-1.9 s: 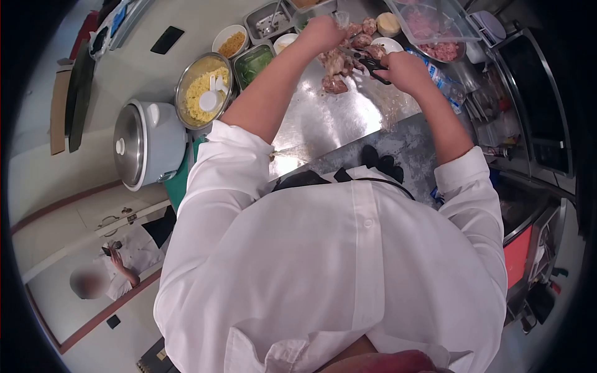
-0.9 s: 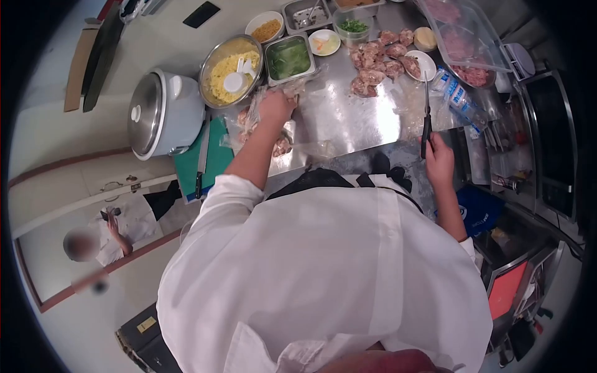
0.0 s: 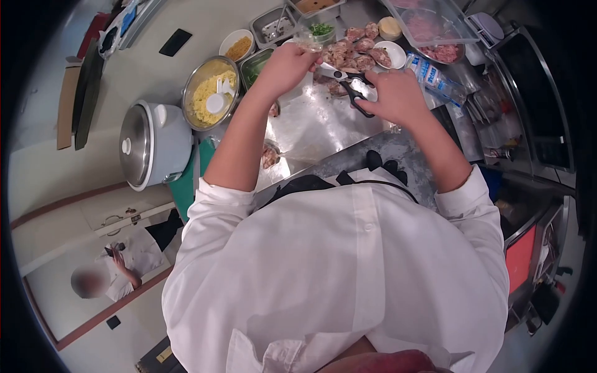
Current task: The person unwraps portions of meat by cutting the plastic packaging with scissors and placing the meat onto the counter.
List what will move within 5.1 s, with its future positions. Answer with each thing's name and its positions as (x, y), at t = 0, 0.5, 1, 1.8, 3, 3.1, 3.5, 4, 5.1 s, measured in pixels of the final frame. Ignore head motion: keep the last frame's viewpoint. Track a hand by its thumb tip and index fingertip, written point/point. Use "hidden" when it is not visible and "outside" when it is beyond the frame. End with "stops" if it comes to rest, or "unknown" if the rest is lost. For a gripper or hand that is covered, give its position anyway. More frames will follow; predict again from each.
black-handled kitchen scissors: (345, 80) (373, 69) (409, 104) (365, 116) (364, 136) (368, 136) (370, 136) (365, 126) (352, 138)
raw meat portion: (320, 71) (328, 54) (308, 73) stops
raw meat portion: (273, 109) (273, 109) (273, 109) (254, 111) (332, 121) (328, 112) (302, 89) (323, 76) (323, 76)
raw meat portion: hidden hidden hidden (254, 149) (254, 149) (254, 149) (257, 147) (261, 145) (318, 123)
clear plastic wrapper: (311, 47) (321, 12) (381, 92) (380, 93) hidden hidden hidden hidden hidden
left hand: (317, 53)/(315, 64) (331, 25)/(330, 33) (377, 94)/(367, 82) (279, 115)/(259, 104) (332, 135)/(332, 117) (329, 123)/(325, 106) (308, 97)/(302, 81) (276, 158)/(278, 155) (325, 133)/(320, 115)
right hand: (363, 102)/(374, 84) (378, 81)/(393, 82) (407, 124)/(415, 133) (375, 137)/(381, 138) (365, 149)/(372, 163) (370, 146)/(375, 162) (372, 156)/(386, 158) (375, 146)/(376, 146) (352, 152)/(360, 158)

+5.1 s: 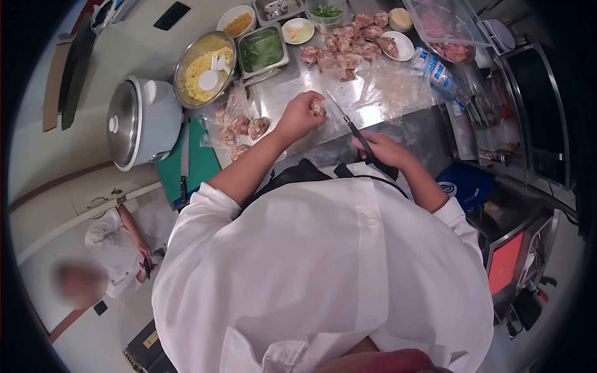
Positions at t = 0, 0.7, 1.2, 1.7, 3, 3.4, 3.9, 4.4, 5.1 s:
black-handled kitchen scissors: (352, 126) (356, 127) (365, 126) (365, 128) (351, 125) (359, 121) (364, 125) (379, 119) (370, 118)
raw meat portion: (317, 107) (329, 108) (313, 63) (306, 78) stops
raw meat portion: (258, 127) (258, 127) (256, 127) (253, 127) (320, 108) (333, 114) (333, 114) (317, 63) (307, 66)
left hand: (324, 118)/(320, 99) (329, 116)/(331, 99) (320, 70)/(306, 51) (253, 141)/(251, 126) (322, 106)/(327, 104) (343, 100)/(342, 113) (347, 100)/(342, 113) (318, 59)/(320, 65) (246, 118)/(229, 113)
right hand: (352, 141)/(358, 148) (355, 139)/(361, 153) (362, 139)/(366, 150) (361, 144)/(367, 154) (351, 142)/(354, 145) (362, 135)/(361, 147) (368, 141)/(373, 151) (373, 133)/(375, 144) (367, 135)/(371, 145)

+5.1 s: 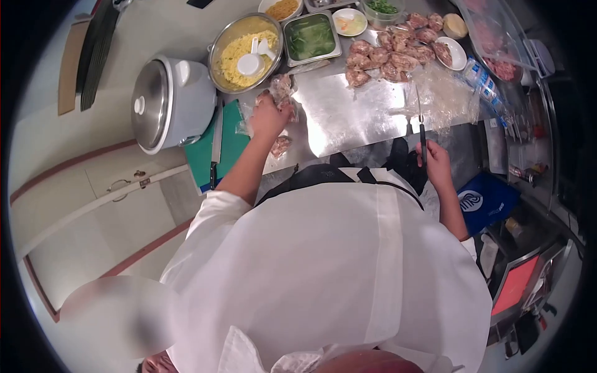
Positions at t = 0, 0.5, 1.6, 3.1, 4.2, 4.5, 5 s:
black-handled kitchen scissors: (422, 127) (402, 129) (380, 142) (431, 121) (417, 105) (400, 110) (403, 116)
raw meat portion: (287, 110) (291, 110) (337, 99) (376, 71) (387, 70) stops
left hand: (290, 109)/(271, 101) (299, 114)/(287, 102) (346, 100)/(339, 93) (384, 94)/(382, 75) (261, 154)/(256, 150) (280, 144)/(266, 131) (273, 111)/(258, 98)
right hand: (417, 144)/(419, 154) (401, 147)/(404, 152) (386, 161)/(387, 163) (422, 140)/(420, 148) (408, 121)/(406, 124) (393, 129)/(391, 130) (396, 137)/(394, 140)

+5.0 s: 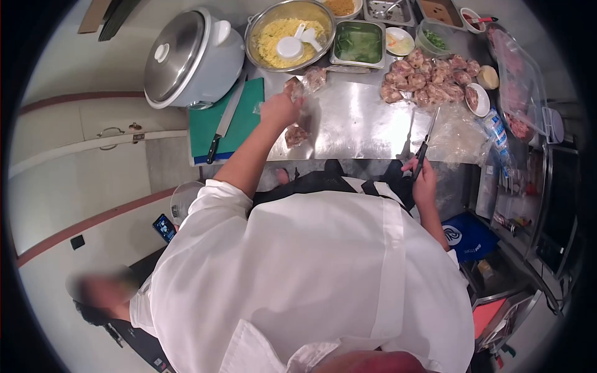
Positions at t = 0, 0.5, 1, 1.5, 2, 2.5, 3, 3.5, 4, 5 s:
black-handled kitchen scissors: (425, 143) (414, 141) (418, 134) (383, 151) (399, 147) (408, 158) (413, 167) (418, 165) (429, 159) (408, 148)
raw meat portion: (292, 108) (324, 101) (335, 113) (351, 112) (372, 123) (382, 126) (391, 131) (387, 132) (401, 83) hidden
raw meat portion: (297, 136) (297, 136) (297, 136) (297, 136) (297, 136) (297, 136) (297, 136) (297, 136) (299, 133) (303, 125)
left hand: (303, 100)/(290, 83) (329, 105)/(323, 102) (332, 115)/(327, 96) (356, 122)/(353, 104) (376, 134)/(378, 114) (384, 138)/(387, 119) (389, 142)/(403, 126) (389, 142)/(398, 124) (407, 91)/(405, 75) (314, 132)/(303, 118)
right hand: (414, 159)/(410, 161) (399, 159)/(401, 159) (403, 152)/(405, 154) (384, 174)/(391, 172) (397, 169)/(402, 175) (406, 177)/(410, 187) (413, 182)/(411, 192) (415, 181)/(416, 191) (421, 176)/(420, 179) (405, 173)/(408, 172)

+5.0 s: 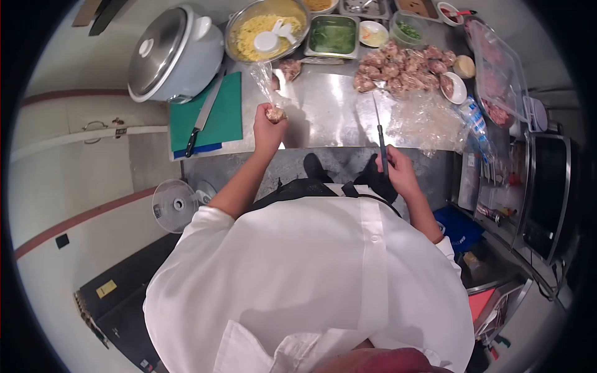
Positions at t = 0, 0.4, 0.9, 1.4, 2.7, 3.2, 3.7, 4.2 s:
black-handled kitchen scissors: (381, 133) (404, 140) (426, 147) (437, 153) (441, 136) (406, 121) (380, 135) (387, 127)
raw meat portion: (276, 115) (376, 111) (400, 118) (403, 112) (399, 86) hidden hidden hidden
raw meat portion: (271, 82) (271, 82) (271, 82) (271, 82) (271, 82) (275, 87) (319, 102) (373, 96)
left hand: (287, 120)/(276, 107) (370, 125)/(385, 109) (392, 126)/(403, 113) (394, 117)/(401, 112) (274, 99)/(267, 85) (269, 94)/(280, 76) (326, 104)/(320, 104) (372, 107)/(377, 89)
right hand: (379, 157)/(381, 157) (402, 170)/(406, 163) (424, 168)/(424, 174) (439, 169)/(439, 181) (439, 158)/(436, 159) (404, 143)/(401, 145) (378, 156)/(381, 149) (384, 145)/(382, 153)

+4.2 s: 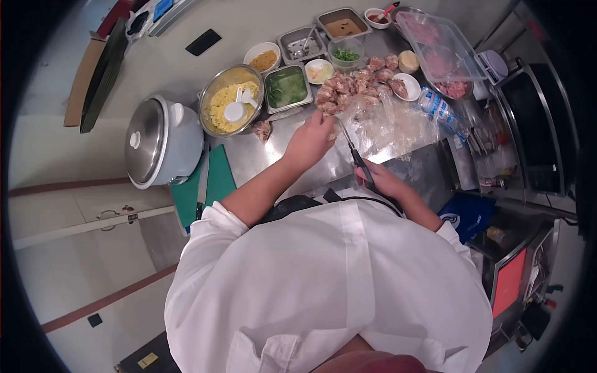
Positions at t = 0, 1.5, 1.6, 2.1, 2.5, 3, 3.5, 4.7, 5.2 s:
black-handled kitchen scissors: (354, 152) (367, 138) (376, 134) (368, 141) (371, 130) (358, 152) (368, 126) (365, 142) (352, 156)
raw meat portion: (331, 131) (333, 115) (331, 113) (336, 116) (337, 116) (332, 119) (338, 116) (341, 126) (341, 126)
raw meat portion: (262, 130) (262, 130) (262, 130) (262, 130) (262, 130) (262, 130) (262, 130) (263, 130) (287, 131)
left hand: (333, 141)/(330, 124) (331, 119)/(342, 109) (330, 115)/(340, 103) (340, 99)/(352, 87) (344, 113)/(355, 106) (329, 91)/(337, 76) (339, 116)/(350, 105) (272, 132)/(256, 121) (296, 138)/(289, 126)
right hand: (356, 170)/(358, 176) (368, 151)/(364, 165) (373, 147)/(369, 161) (377, 153)/(364, 172) (376, 147)/(366, 164) (370, 162)/(359, 184) (375, 138)/(364, 156) (363, 156)/(367, 165) (356, 173)/(362, 174)

